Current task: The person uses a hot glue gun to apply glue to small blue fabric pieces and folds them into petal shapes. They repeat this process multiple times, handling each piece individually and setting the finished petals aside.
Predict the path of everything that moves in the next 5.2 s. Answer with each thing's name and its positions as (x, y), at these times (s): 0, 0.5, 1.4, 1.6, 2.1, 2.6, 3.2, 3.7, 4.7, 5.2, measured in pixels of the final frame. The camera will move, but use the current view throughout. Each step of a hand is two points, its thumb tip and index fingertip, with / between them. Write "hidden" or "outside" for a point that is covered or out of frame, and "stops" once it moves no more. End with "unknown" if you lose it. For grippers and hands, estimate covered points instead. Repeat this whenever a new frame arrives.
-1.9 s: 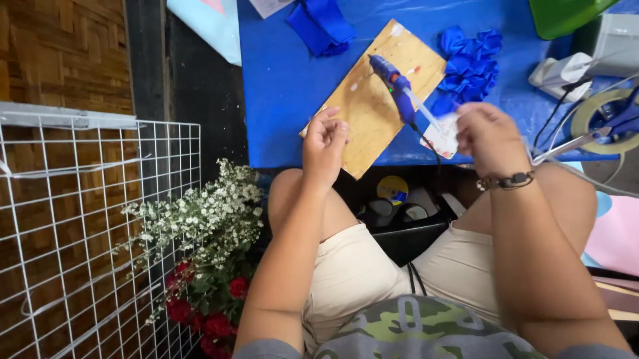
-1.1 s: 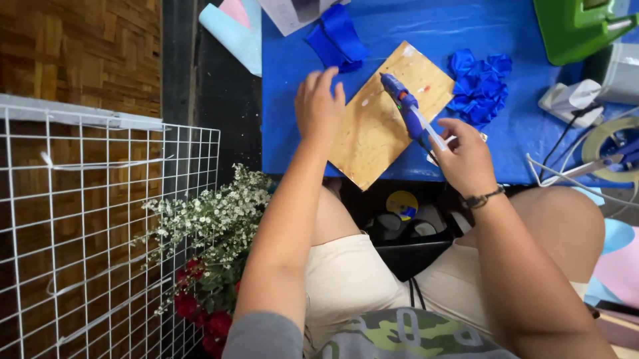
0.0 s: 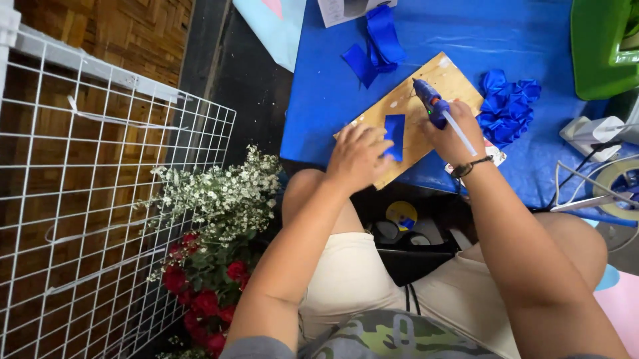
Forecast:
blue hot glue gun: (431, 101) (438, 132) (435, 132) (435, 134) (434, 139) (434, 147) (435, 157) (449, 104) (434, 98) (434, 98)
blue satin ribbon piece: (394, 138) (397, 138) (397, 137) (397, 137) (398, 137) (397, 137) (398, 137) (397, 138) (389, 170) (391, 154)
left hand: (391, 157)/(391, 144) (398, 153)/(396, 130) (394, 150)/(397, 131) (394, 150)/(396, 132) (394, 150)/(397, 130) (394, 149)/(397, 131) (394, 149)/(398, 131) (386, 127)/(387, 112) (397, 151)/(405, 143) (388, 141)/(393, 138)
right hand: (424, 124)/(438, 113) (423, 151)/(443, 152) (425, 150)/(446, 150) (426, 152)/(446, 151) (422, 155)/(442, 154) (424, 162)/(444, 164) (424, 169)/(443, 174) (439, 133)/(445, 131) (411, 157)/(410, 144) (414, 148)/(412, 142)

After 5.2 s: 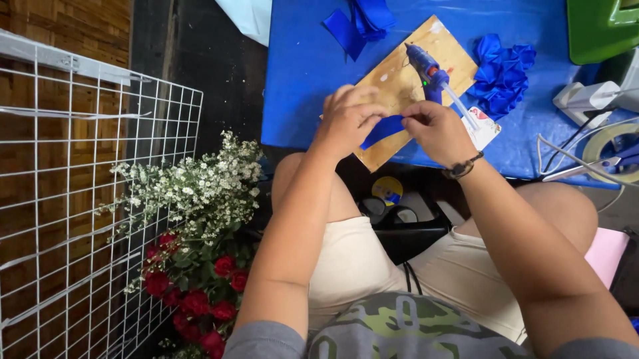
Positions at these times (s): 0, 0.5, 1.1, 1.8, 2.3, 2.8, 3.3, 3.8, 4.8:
blue satin ribbon piece: (382, 131) (384, 134) (383, 135) (392, 133) (389, 135) (396, 131) (389, 119) (395, 112) (394, 105)
left hand: (379, 117)/(384, 113) (376, 127)/(383, 126) (376, 126)/(383, 126) (378, 129)/(391, 131) (379, 124)/(389, 129) (382, 125)/(394, 126) (391, 109)/(388, 99) (391, 112)/(378, 82) (400, 117)/(382, 79)
right hand: (407, 123)/(404, 116) (409, 129)/(404, 129) (406, 135)/(402, 134) (417, 131)/(408, 127) (420, 140)/(414, 139) (439, 141)/(423, 124) (433, 144)/(428, 131) (412, 133)/(408, 133) (408, 119)/(412, 120)

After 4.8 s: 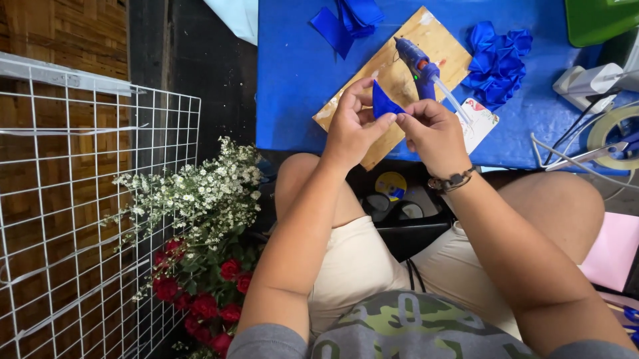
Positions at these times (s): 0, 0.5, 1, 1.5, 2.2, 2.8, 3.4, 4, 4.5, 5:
blue satin ribbon piece: (385, 104) (386, 105) (384, 104) (379, 106) (389, 103) (393, 106) (386, 103) (389, 116) (390, 129) (384, 131)
left hand: (392, 115)/(372, 78) (392, 116)/(373, 75) (392, 117)/(368, 74) (386, 120)/(363, 75) (390, 118)/(370, 75) (390, 122)/(373, 74) (384, 119)/(366, 72) (390, 130)/(380, 96) (391, 140)/(389, 114) (387, 140)/(384, 110)
right hand: (401, 116)/(405, 117) (398, 118)/(403, 119) (405, 120)/(401, 123) (409, 127)/(401, 122) (400, 119)/(403, 111) (401, 123)/(402, 116) (399, 125)/(398, 111) (406, 121)/(403, 114) (409, 117)/(404, 114) (404, 129)/(395, 123)

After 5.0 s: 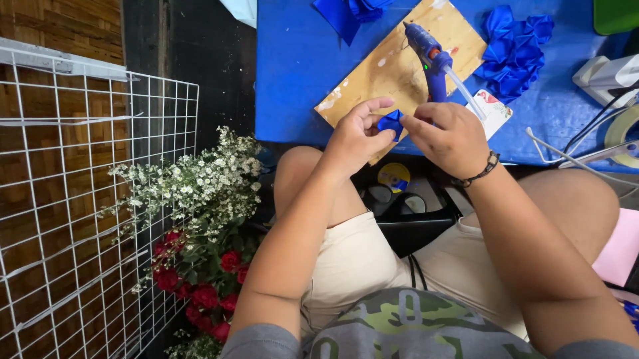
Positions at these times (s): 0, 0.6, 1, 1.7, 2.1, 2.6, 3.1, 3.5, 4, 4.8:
blue satin ribbon piece: (390, 124) (391, 122) (398, 123) (399, 122) (401, 121) (401, 119) (401, 121) (402, 121) (403, 125) (400, 114)
right hand: (412, 122)/(403, 116) (429, 116)/(416, 104) (414, 121)/(412, 118) (414, 117)/(413, 110) (415, 117)/(414, 121) (436, 106)/(415, 108) (418, 114)/(411, 121) (411, 122)/(407, 126) (409, 123)/(407, 132) (423, 116)/(419, 114)

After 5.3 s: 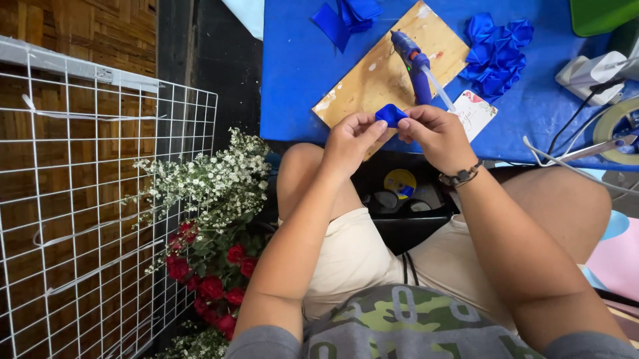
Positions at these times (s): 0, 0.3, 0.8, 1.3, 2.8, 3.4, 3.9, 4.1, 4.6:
blue hot glue gun: (411, 55) (411, 55) (411, 55) (411, 55) (411, 55) (413, 53) (442, 69) (443, 89) (430, 95)
blue satin ribbon piece: (330, 27) (330, 27) (330, 27) (330, 27) (330, 27) (329, 20) (371, 82) (381, 104) (385, 102)
left hand: (383, 121)/(378, 119) (386, 122)/(386, 122) (389, 120)/(385, 118) (390, 124)/(389, 127) (342, 78)/(343, 67) (335, 48)/(333, 45) (367, 110)/(361, 112) (382, 132)/(376, 129) (383, 123)/(381, 96)
right hand: (400, 122)/(399, 120) (401, 119)/(398, 122) (400, 118)/(397, 123) (401, 118)/(398, 126) (468, 104)/(459, 99) (402, 74)/(416, 56) (413, 83)/(418, 108) (420, 114)/(423, 121) (417, 111)/(439, 112)

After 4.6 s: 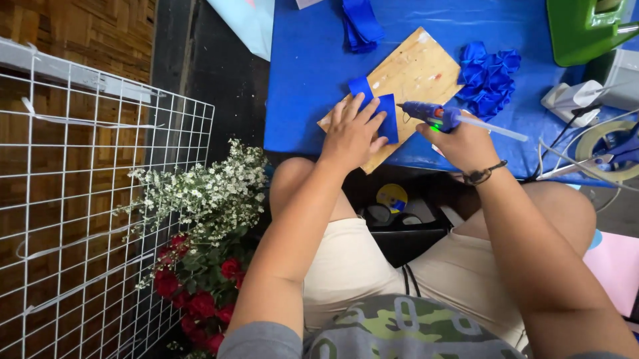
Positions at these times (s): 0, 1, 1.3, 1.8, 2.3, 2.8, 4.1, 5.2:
blue hot glue gun: (431, 114) (426, 115) (426, 119) (426, 126) (431, 136) (439, 74) (422, 70) (422, 70)
blue satin ribbon piece: (387, 119) (388, 118) (388, 118) (387, 118) (387, 118) (387, 119) (387, 135) (385, 136)
left hand: (385, 139)/(384, 113) (384, 139)/(384, 113) (384, 138)/(384, 114) (383, 138)/(384, 114) (384, 139)/(383, 113) (378, 109)/(373, 93) (393, 123)/(395, 110) (375, 130)/(384, 127)
right hand: (420, 128)/(439, 130) (413, 129)/(435, 130) (411, 133)/(433, 130) (417, 144)/(432, 139) (420, 157)/(434, 150) (423, 97)/(431, 103) (406, 129)/(403, 122) (408, 138)/(401, 133)

